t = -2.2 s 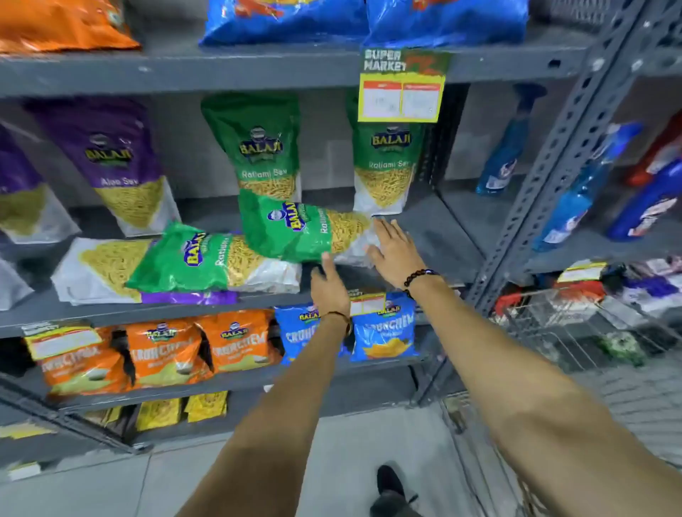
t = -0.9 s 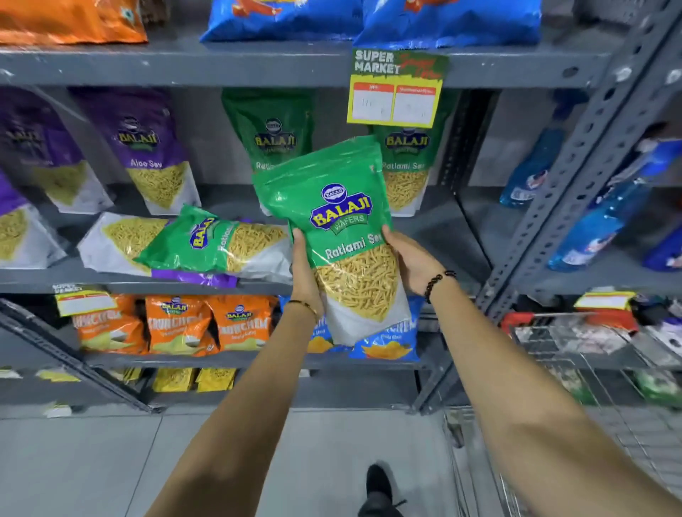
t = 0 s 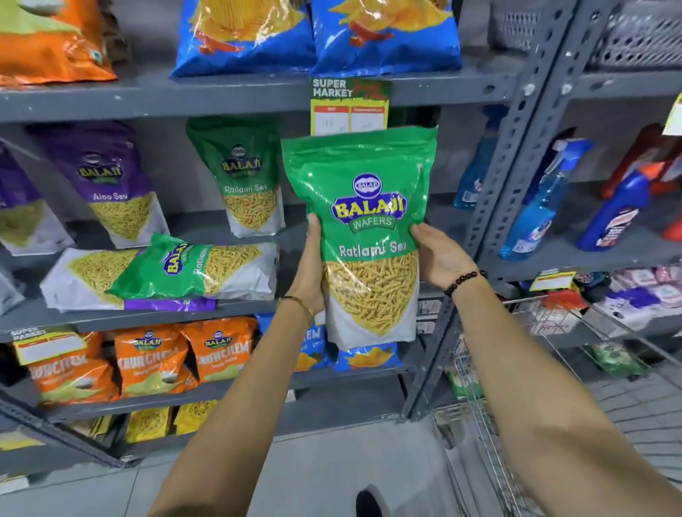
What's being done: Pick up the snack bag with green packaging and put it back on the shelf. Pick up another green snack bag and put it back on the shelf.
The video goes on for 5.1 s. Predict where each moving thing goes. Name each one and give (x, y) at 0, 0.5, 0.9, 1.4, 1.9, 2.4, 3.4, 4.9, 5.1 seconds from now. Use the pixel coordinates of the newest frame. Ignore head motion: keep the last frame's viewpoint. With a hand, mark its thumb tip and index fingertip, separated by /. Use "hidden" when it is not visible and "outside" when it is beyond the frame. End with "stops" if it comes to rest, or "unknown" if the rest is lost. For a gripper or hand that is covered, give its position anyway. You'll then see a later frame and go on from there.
green Balaji Ratlami Sev bag: (364, 237) (376, 204) (382, 203) stops
green Balaji Ratlami Sev bag: (195, 271) (195, 271) (195, 271) (195, 271) (199, 269) (205, 270) (154, 214) (252, 208) (252, 207)
left hand: (320, 215)/(353, 222) (341, 192)/(349, 190) (346, 197)/(343, 193) (266, 269)/(274, 276) (190, 276)/(213, 292) (189, 275)/(212, 292) (118, 204)/(148, 228) (216, 224)/(220, 216) (166, 228)/(167, 235)
right hand: (405, 226)/(393, 224) (409, 197)/(404, 193) (411, 200)/(414, 196) (335, 253)/(340, 257) (236, 238)/(245, 234) (217, 245)/(239, 243) (218, 231)/(243, 230) (293, 227)/(293, 220) (291, 247)/(294, 239)

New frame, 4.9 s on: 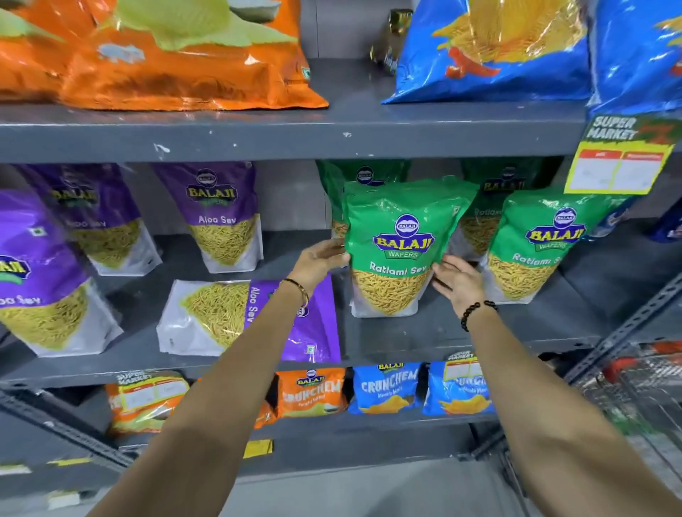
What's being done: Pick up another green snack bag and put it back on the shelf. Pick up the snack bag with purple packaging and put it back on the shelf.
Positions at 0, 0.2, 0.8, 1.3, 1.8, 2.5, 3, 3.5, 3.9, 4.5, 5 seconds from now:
purple Balaji Aloo Sev bag: (245, 318) (245, 318) (223, 333) (215, 330) (117, 296) (152, 284) (194, 253) (201, 257) (191, 266) stops
left hand: (344, 261)/(342, 249) (282, 261)/(276, 265) (223, 304)/(207, 298) (205, 307)/(200, 306) (126, 323)/(140, 316) (153, 320)/(170, 301) (190, 305)/(189, 286) (197, 330)/(190, 311) (189, 337)/(183, 315) (188, 337)/(182, 314) (176, 357)/(167, 326)
right hand: (433, 268)/(434, 261) (433, 293)/(434, 283) (289, 345)/(283, 353) (259, 338)/(253, 344) (211, 293)/(221, 283) (238, 278)/(243, 272) (250, 281)/(251, 261) (234, 326)/(255, 298) (232, 332)/(250, 305) (230, 332)/(250, 305) (240, 350)/(274, 314)

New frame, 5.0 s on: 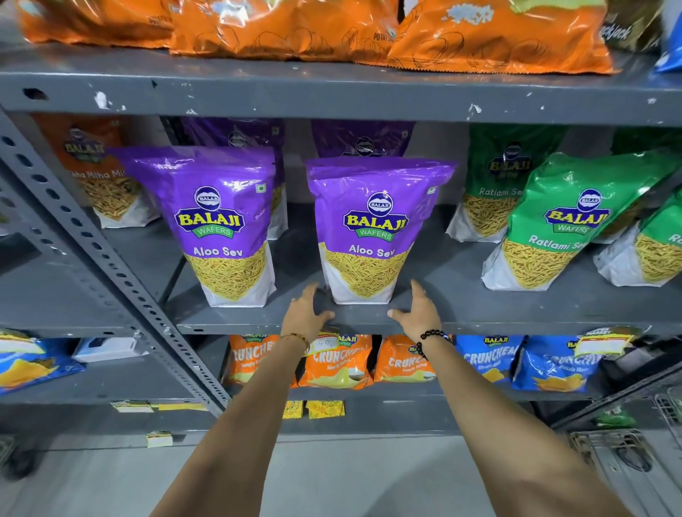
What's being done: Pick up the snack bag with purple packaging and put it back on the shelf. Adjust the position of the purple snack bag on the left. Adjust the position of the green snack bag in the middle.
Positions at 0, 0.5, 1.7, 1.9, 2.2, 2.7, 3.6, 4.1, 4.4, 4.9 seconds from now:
green Balaji Ratlami Sev bag: (566, 222) (566, 222) (566, 222) (566, 222) (566, 222) (566, 222) (544, 225) (540, 232) (546, 234) (548, 233)
purple Balaji Aloo Sev bag: (213, 227) (213, 227) (230, 226) (230, 226) (232, 238) stops
left hand: (332, 314)/(316, 286) (232, 321)/(226, 314) (220, 307)/(204, 287) (217, 312)/(196, 288) (224, 320)/(206, 301) (337, 330)/(325, 300) (524, 288)/(488, 261) (514, 293)/(484, 268) (513, 299)/(487, 275) (511, 299)/(487, 275)
right hand: (388, 312)/(413, 281) (292, 320)/(313, 300) (251, 306)/(274, 277) (254, 312)/(284, 275) (277, 319)/(304, 282) (389, 332)/(408, 311) (538, 293)/(542, 276) (535, 294)/(537, 282) (540, 299)/(539, 286) (539, 298)/(540, 286)

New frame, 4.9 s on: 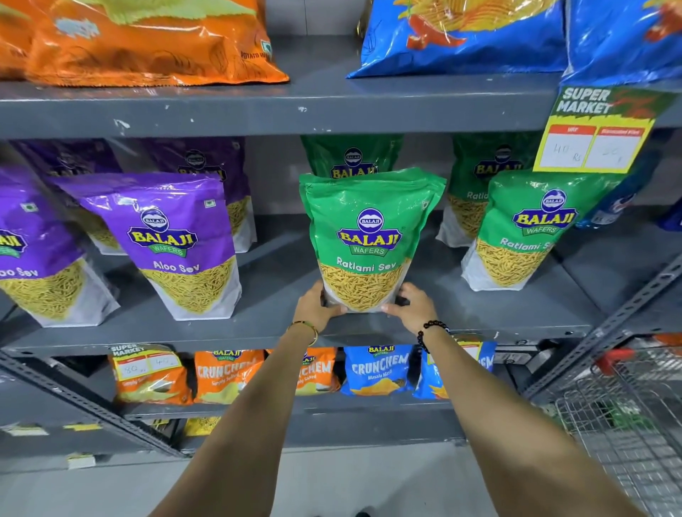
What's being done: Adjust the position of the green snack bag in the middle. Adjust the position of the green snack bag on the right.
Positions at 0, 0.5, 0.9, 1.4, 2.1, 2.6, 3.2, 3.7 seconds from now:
left hand: (347, 310)/(333, 285) (346, 309)/(333, 286) (340, 324)/(319, 303) (455, 323)/(430, 300) (488, 292)/(460, 267) (493, 301)/(471, 283) stops
right hand: (381, 307)/(390, 295) (382, 307)/(390, 293) (414, 325)/(423, 296) (507, 314)/(530, 296) (509, 287)/(522, 262) (519, 303)/(523, 277) stops

